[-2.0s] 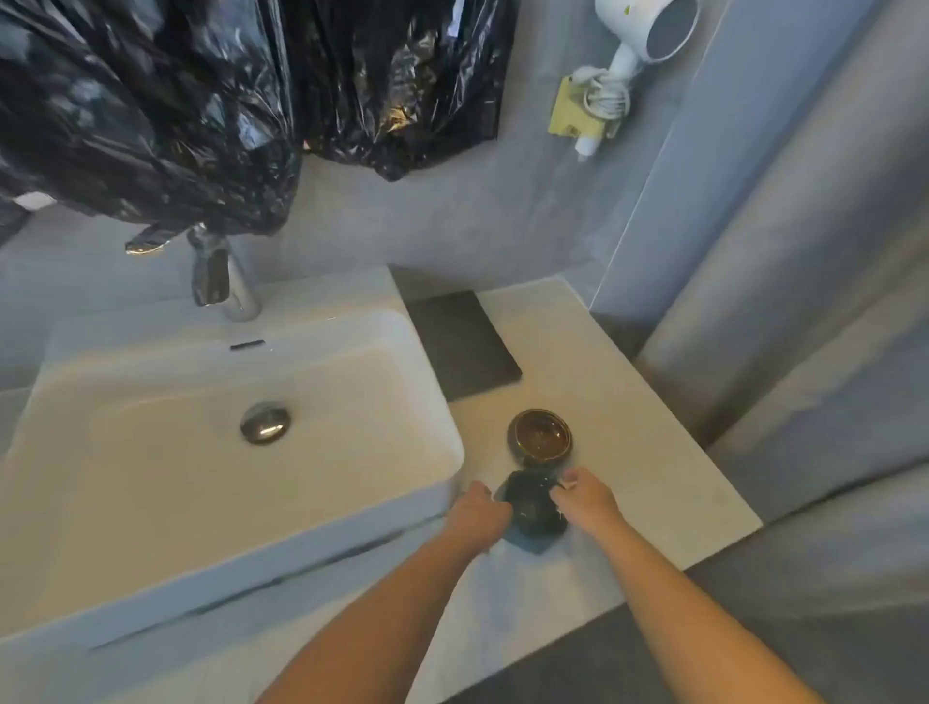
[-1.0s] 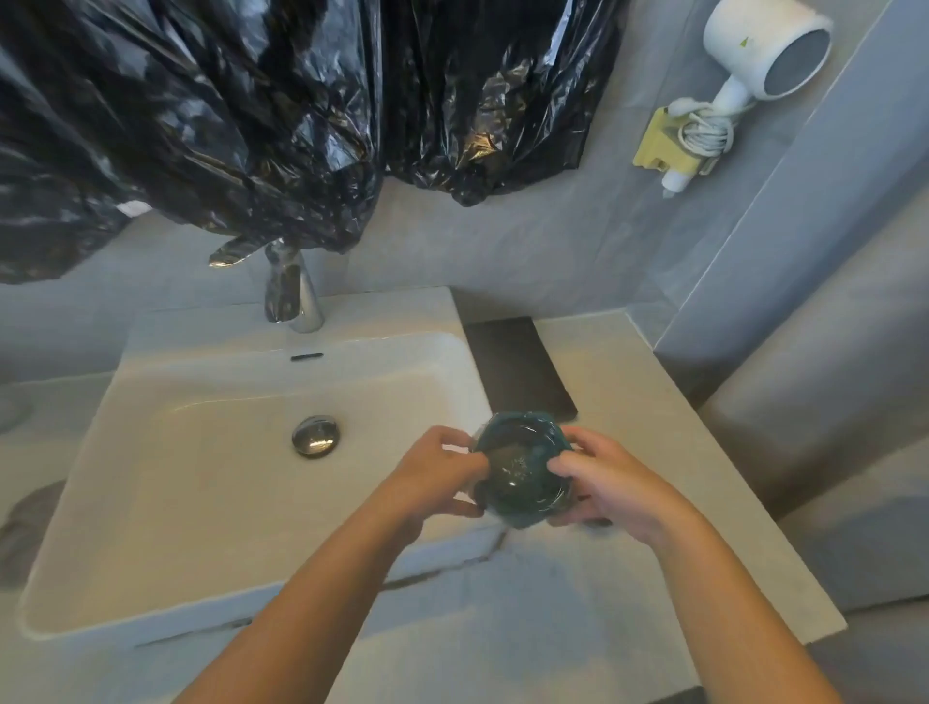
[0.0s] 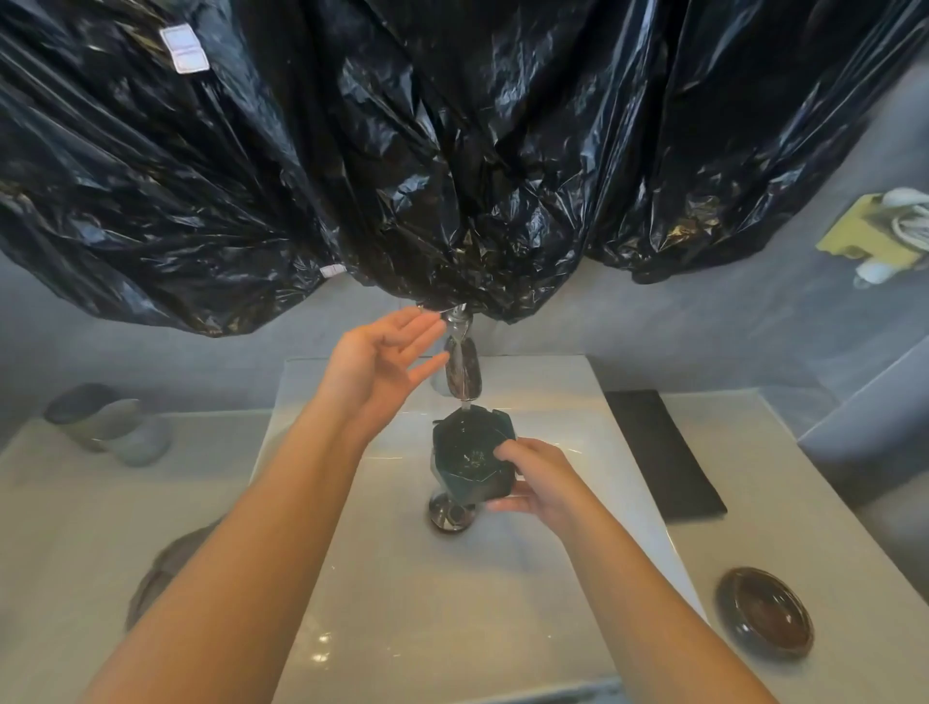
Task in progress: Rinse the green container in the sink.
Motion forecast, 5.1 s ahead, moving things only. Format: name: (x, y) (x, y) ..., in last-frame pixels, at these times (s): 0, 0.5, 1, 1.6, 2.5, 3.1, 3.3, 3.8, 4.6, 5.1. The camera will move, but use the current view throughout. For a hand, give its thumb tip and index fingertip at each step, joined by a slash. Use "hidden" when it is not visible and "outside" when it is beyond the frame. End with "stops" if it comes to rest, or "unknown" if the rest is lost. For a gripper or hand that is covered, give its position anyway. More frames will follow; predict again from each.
green hexagonal container: (473, 454) (460, 458) (462, 471) (447, 477) (463, 461) (458, 467) (460, 462) (462, 460) (457, 464) (451, 467)
left hand: (411, 347)/(421, 314) (442, 522)/(464, 488) (444, 511)/(446, 512) (475, 518)/(466, 514) (454, 437)/(477, 449) (447, 441)/(478, 446) (460, 445)/(481, 450) (460, 449)/(480, 456) (449, 439)/(468, 447) (415, 427)/(446, 433)
right hand: (492, 454)/(487, 451) (485, 465)/(473, 447) (484, 468)/(476, 444) (457, 451)/(459, 439) (463, 432)/(438, 437) (462, 451)/(452, 420) (469, 436)/(441, 430) (469, 437)/(447, 422) (459, 450)/(450, 419) (461, 433)/(453, 425)

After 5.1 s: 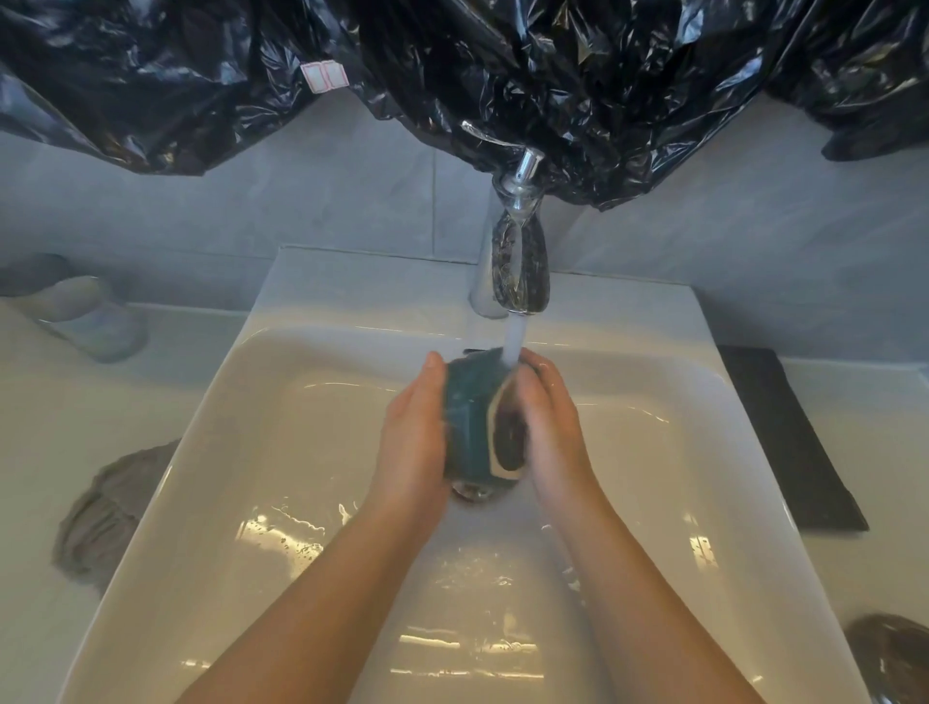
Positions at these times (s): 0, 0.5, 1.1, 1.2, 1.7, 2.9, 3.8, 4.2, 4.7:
green hexagonal container: (483, 417) (509, 427) (517, 444) (515, 451) (542, 410) (482, 422) (495, 419) (509, 413) (518, 395)
left hand: (435, 351)/(481, 366) (498, 379)/(478, 358) (498, 365)/(489, 395) (506, 361)/(497, 390) (488, 363)/(515, 360) (469, 387)/(475, 388) (471, 476)/(480, 467) (508, 479)/(486, 467) (514, 456)/(496, 448)
right hand: (504, 369)/(493, 356) (552, 373)/(511, 396) (538, 392)/(528, 409) (532, 398)/(530, 411) (559, 389)/(530, 376) (521, 377)/(504, 376) (523, 384)/(515, 369) (557, 373)/(482, 373) (565, 375)/(495, 363)

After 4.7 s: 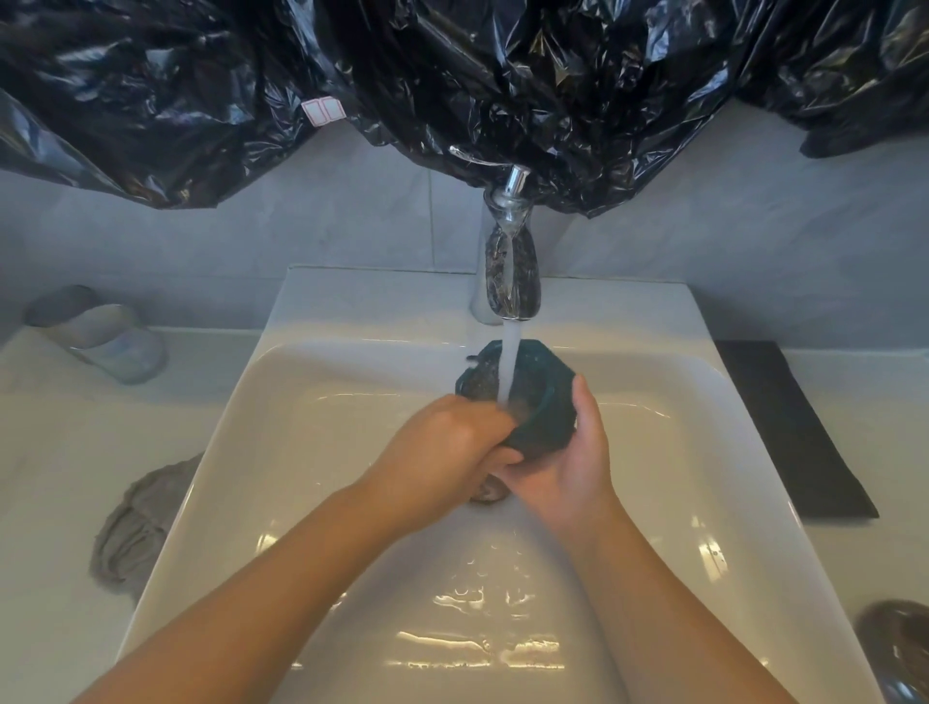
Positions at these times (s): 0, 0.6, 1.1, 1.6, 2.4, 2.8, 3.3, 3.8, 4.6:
green hexagonal container: (518, 398) (519, 416) (514, 411) (508, 400) (518, 409) (510, 418) (525, 406) (517, 419) (502, 404)
left hand: (517, 456)/(500, 449) (508, 466)/(537, 402) (533, 457)/(535, 433) (551, 443)/(520, 451) (495, 466)/(519, 439) (517, 478)/(523, 393) (512, 471)/(495, 458) (482, 470)/(494, 468) (506, 467)/(533, 424)
right hand: (563, 377)/(496, 368) (556, 382)/(501, 373) (555, 383)/(505, 385) (560, 384)/(501, 377) (565, 380)/(499, 373) (546, 382)/(487, 376) (574, 378)/(506, 373) (567, 375)/(496, 382) (546, 380)/(489, 373)

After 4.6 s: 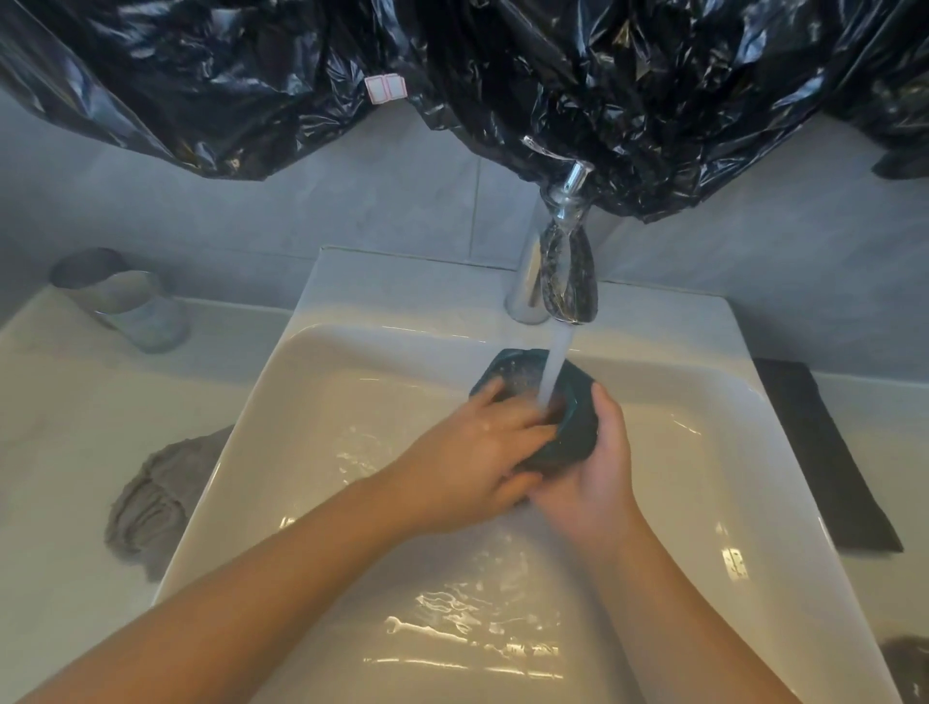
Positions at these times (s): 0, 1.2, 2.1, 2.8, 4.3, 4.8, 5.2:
green hexagonal container: (539, 406) (549, 398) (525, 412) (538, 423) (545, 425) (541, 389) (522, 404)
left hand: (539, 472)/(569, 430) (577, 434)/(584, 409) (529, 389)/(562, 419) (515, 346)/(559, 377) (523, 351)/(536, 366) (475, 356)/(526, 359) (519, 374)/(541, 367)
right hand: (585, 385)/(527, 374) (587, 386)/(530, 371) (529, 365)/(499, 383) (544, 370)/(518, 368) (593, 375)/(539, 375) (584, 375)/(562, 366) (537, 380)/(527, 344)

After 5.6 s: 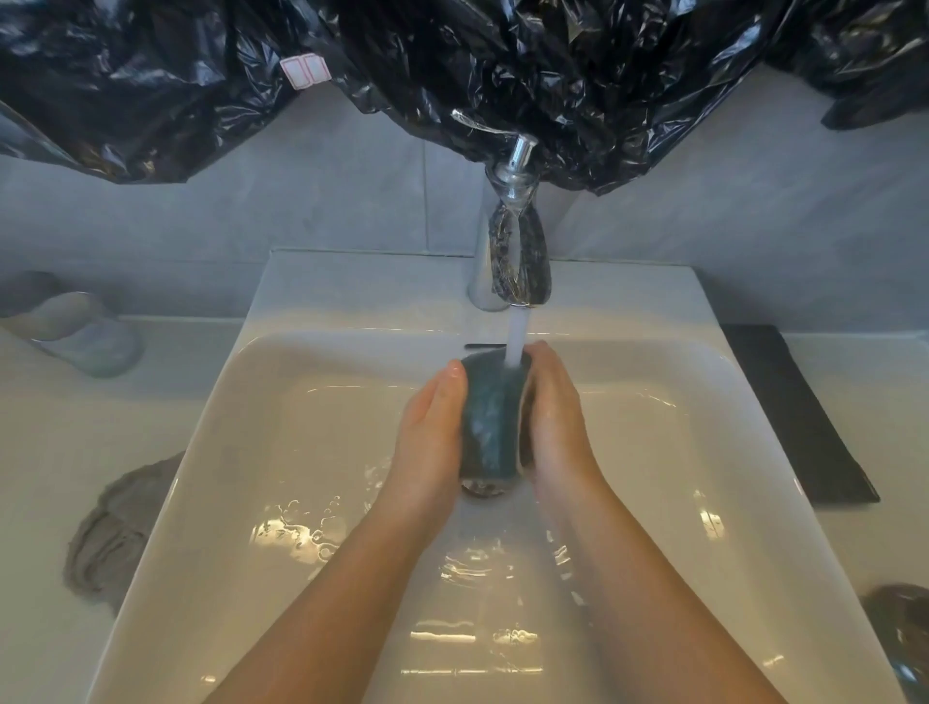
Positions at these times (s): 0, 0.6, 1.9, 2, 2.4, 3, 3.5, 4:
green hexagonal container: (493, 415) (467, 402) (499, 388) (508, 394) (484, 420) (491, 409) (506, 413) (508, 422)
left hand: (459, 357)/(503, 365) (404, 358)/(450, 367) (478, 404)/(461, 334) (488, 406)/(476, 335) (492, 476)/(521, 417) (485, 467)/(455, 452) (450, 450)/(466, 447) (443, 383)/(436, 366)
right hand: (520, 340)/(487, 359) (524, 365)/(471, 375) (530, 380)/(512, 356) (544, 384)/(523, 361) (521, 390)/(501, 363) (518, 383)/(500, 371) (535, 380)/(506, 379) (529, 398)/(496, 389)

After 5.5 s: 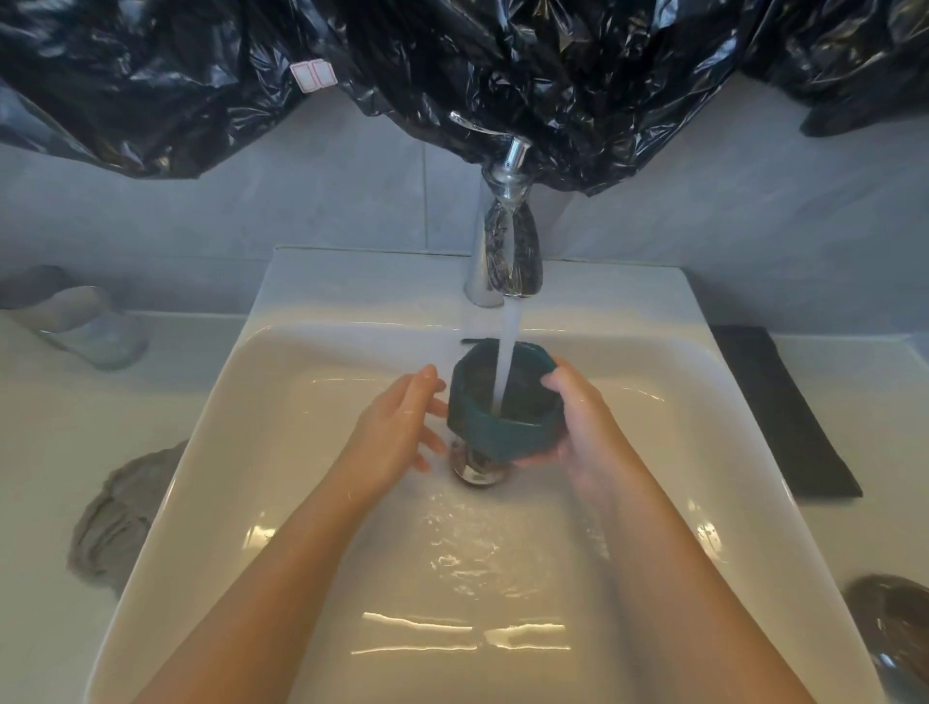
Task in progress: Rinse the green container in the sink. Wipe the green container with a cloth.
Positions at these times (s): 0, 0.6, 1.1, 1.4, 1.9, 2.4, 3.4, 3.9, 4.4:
green hexagonal container: (507, 401) (499, 410) (496, 409) (485, 416) (474, 395) (465, 395) (422, 446) (413, 457) (470, 431)
gray cloth: (122, 518) (122, 518) (122, 518) (122, 518) (122, 518) (122, 518) (122, 518) (182, 453) (400, 412)
chrome faucet lever: (491, 129) (491, 129) (497, 134) (471, 162) (462, 165) stops
left hand: (429, 366)/(451, 384) (410, 366)/(429, 353) (473, 208)/(471, 104) (437, 266)/(446, 173) (452, 426)/(449, 378) (417, 408)/(422, 356) (188, 385)/(205, 384) (131, 478)/(163, 437) (390, 409)/(413, 353)
right hand: (534, 381)/(508, 362) (534, 377)/(503, 373) (531, 385)/(498, 369) (518, 386)/(487, 365) (510, 415)/(495, 338) (475, 411)/(496, 352) (436, 414)/(434, 422) (427, 428)/(432, 438) (492, 383)/(501, 405)

